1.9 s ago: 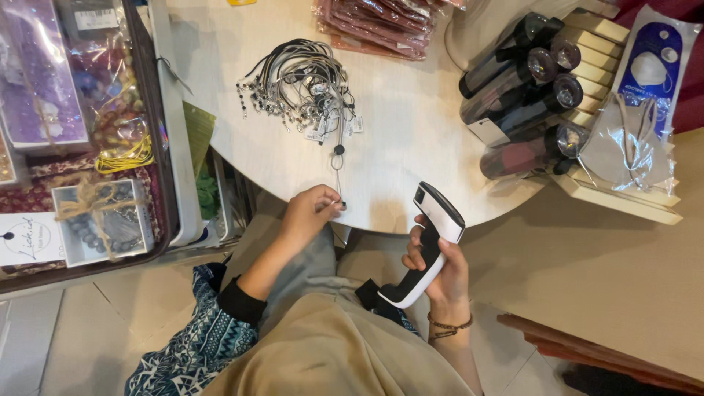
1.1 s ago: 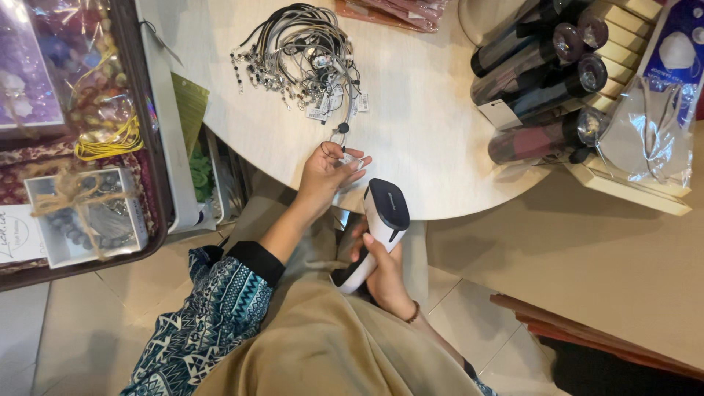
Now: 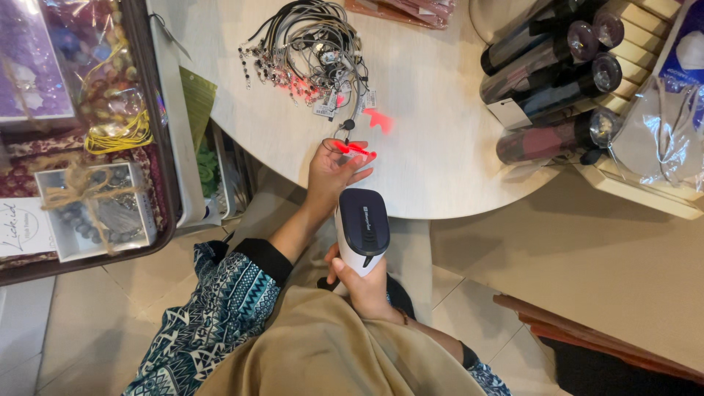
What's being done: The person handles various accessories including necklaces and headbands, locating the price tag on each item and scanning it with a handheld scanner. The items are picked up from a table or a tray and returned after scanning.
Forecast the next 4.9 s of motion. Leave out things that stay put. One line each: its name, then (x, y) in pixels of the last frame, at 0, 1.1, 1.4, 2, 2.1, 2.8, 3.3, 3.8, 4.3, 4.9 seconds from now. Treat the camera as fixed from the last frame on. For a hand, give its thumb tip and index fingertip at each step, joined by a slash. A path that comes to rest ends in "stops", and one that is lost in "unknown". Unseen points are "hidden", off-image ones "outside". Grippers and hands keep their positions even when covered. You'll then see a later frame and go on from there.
black and white handheld barcode scanner: (361, 233) (376, 211) (417, 173) (660, 221) (624, 255) (170, 263) hidden outside hidden (477, 103)
gray cord strap with black bead and tag: (355, 109) (341, 138) (385, 150) (522, 204) (487, 214) outside hidden outside outside hidden
left hand: (364, 156)/(344, 150) (362, 230)/(359, 239) (356, 259)/(358, 262) (423, 216)/(413, 154) (448, 233)/(447, 151) outside unknown
right hand: (334, 259)/(328, 256) (384, 217)/(366, 180) (431, 195)/(398, 144) (652, 306)/(612, 220) (615, 356)/(551, 270) (200, 377)/(110, 228) unknown

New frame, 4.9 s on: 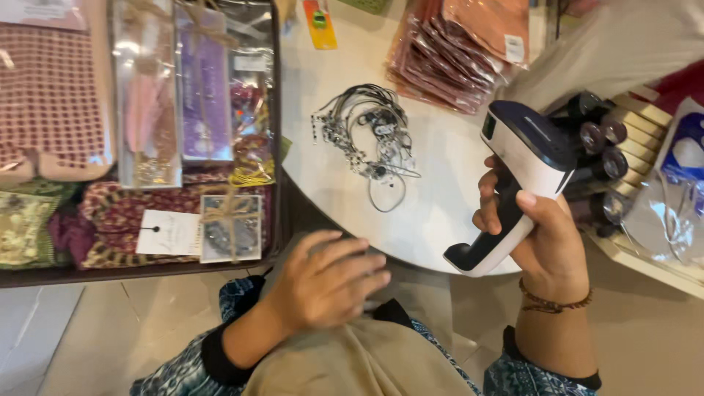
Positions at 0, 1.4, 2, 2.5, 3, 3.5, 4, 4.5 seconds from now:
black and white handheld barcode scanner: (519, 181) (467, 286) (458, 285) (448, 280) (444, 281) (434, 280) stops
gray cord strap with black bead and tag: hidden (536, 205) (405, 129) (408, 133) (407, 141) (405, 165) stops
left hand: (368, 300)/(387, 275) (526, 195)/(548, 189) (395, 113)/(399, 102) (428, 177)/(417, 164) (404, 198)/(395, 187) (370, 220)/(371, 209) (380, 226)/(378, 224) (395, 218)/(403, 211)
right hand: (520, 197)/(488, 163) (467, 284)/(453, 264) (457, 283)/(446, 265) (447, 279)/(436, 260) (443, 281)/(433, 262) (433, 280)/(423, 261) (427, 278)/(418, 260) (423, 285)/(416, 267)

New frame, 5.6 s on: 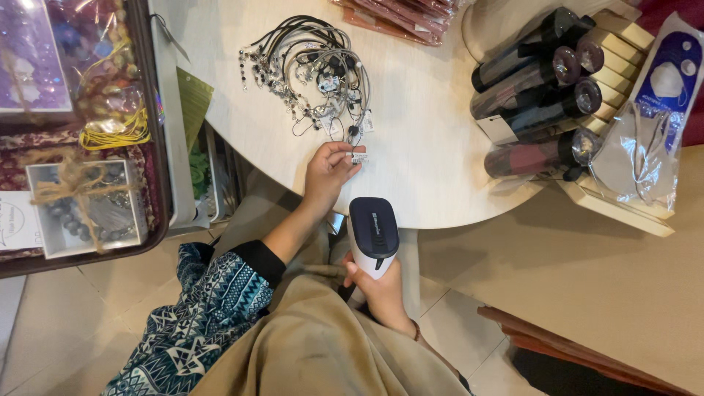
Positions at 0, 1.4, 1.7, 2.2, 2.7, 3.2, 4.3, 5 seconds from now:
black and white handheld barcode scanner: (372, 236) (459, 282) (321, 250) outside hidden outside (466, 121) (417, 245)
gray cord strap with black bead and tag: (359, 113) (337, 257) (175, 279) outside outside outside hidden hidden
left hand: (352, 157)/(350, 145) (292, 273)/(324, 274) (58, 373)/(132, 325) unknown
right hand: (343, 265)/(342, 260) (445, 335)/(414, 266) (328, 320)/(295, 211) outside unknown

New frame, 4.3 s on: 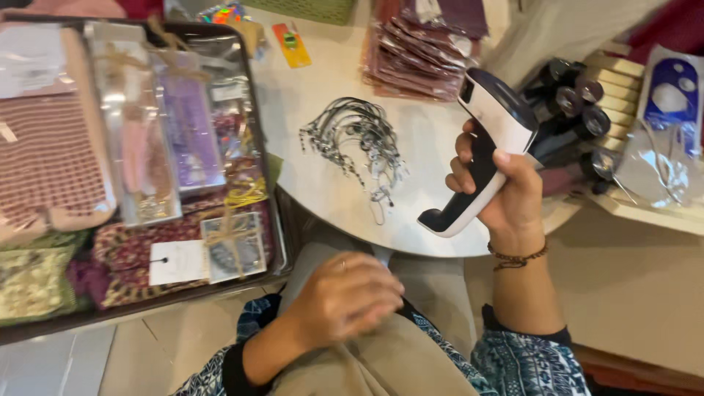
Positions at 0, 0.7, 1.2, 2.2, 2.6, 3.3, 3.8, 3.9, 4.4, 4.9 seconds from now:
black and white handheld barcode scanner: (489, 152) (466, 267) (451, 255) (421, 256) (412, 262) (415, 270) (417, 269) (419, 269) (418, 266) (413, 253)
gray cord strap with white tag: hidden (386, 161) (370, 156) (368, 161) stops
left hand: (396, 306)/(399, 302) (395, 173)/(397, 169) (372, 172)/(374, 146) (365, 205)/(365, 183) (368, 211)/(378, 184) (365, 213)/(383, 191) stops
right hand: (497, 158)/(465, 131) (469, 276)/(449, 253) (455, 266)/(434, 242) (415, 274)/(405, 260) (410, 291)/(417, 276) (419, 309)/(423, 293) (421, 308)/(422, 291) (420, 305)/(423, 288) (418, 301)/(424, 283) (408, 290)/(418, 264)

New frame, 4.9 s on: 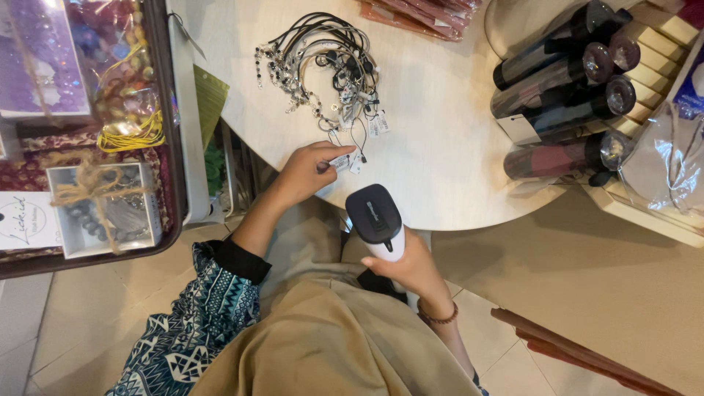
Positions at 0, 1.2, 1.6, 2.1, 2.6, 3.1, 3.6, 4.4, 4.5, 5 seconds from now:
black and white handheld barcode scanner: (376, 225) (371, 221) (365, 214) (368, 200) (374, 229) (388, 204) (385, 210) (416, 184) (416, 171) (416, 172)
gray cord strap with white tag: (347, 112) (350, 113) (350, 112) (350, 111) (349, 111) (351, 111) (350, 112) (352, 128) (344, 137) (393, 177)
left hand: (331, 171)/(354, 149) (346, 150)/(346, 140) (345, 156)/(345, 147) (341, 161)/(350, 146) (341, 155)/(352, 146) (341, 157)/(352, 144) (341, 158)/(353, 146) (376, 188)/(385, 184) (376, 194)/(389, 193) (397, 237)/(408, 233)
right hand: (363, 267)/(380, 237) (356, 247)/(367, 241) (348, 238)/(361, 232) (352, 227)/(368, 223) (365, 277)/(378, 257) (372, 226)/(384, 222) (372, 233)/(382, 229) (403, 210)/(427, 181) (402, 197)/(425, 167) (359, 170)/(373, 131)

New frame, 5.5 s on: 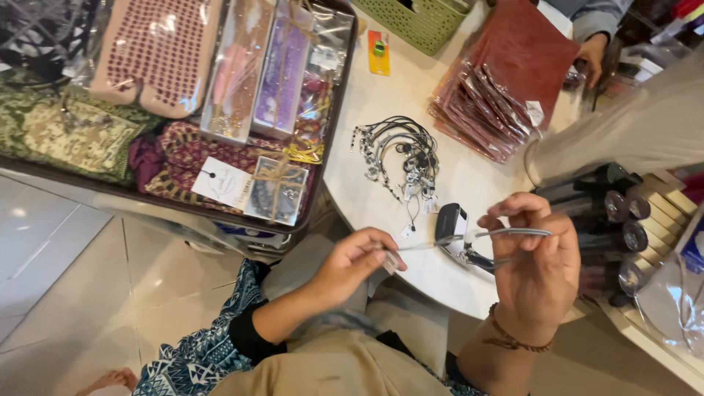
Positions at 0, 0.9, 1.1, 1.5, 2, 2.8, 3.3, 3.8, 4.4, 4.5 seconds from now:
gray cord strap with white tag: (473, 234) (134, 48) outside outside outside hidden hidden hidden hidden hidden
thin dark cord necklace with white tag: hidden hidden hidden hidden hidden (420, 196) (424, 201) (411, 192) (410, 193) (400, 201)
left hand: (387, 255)/(396, 250) (151, 161)/(114, 141) (90, 35)/(77, 13) (73, 45)/(63, 4) (111, 80)/(110, 26) (203, 210)/(228, 197) (414, 237)/(416, 218) (397, 226)/(391, 225) (388, 202)/(393, 185) (373, 212)/(382, 199)
right hand: (551, 238)/(528, 248) outside outside outside outside (516, 177)/(514, 171) (453, 264)/(474, 231) (444, 254)/(472, 234) stops

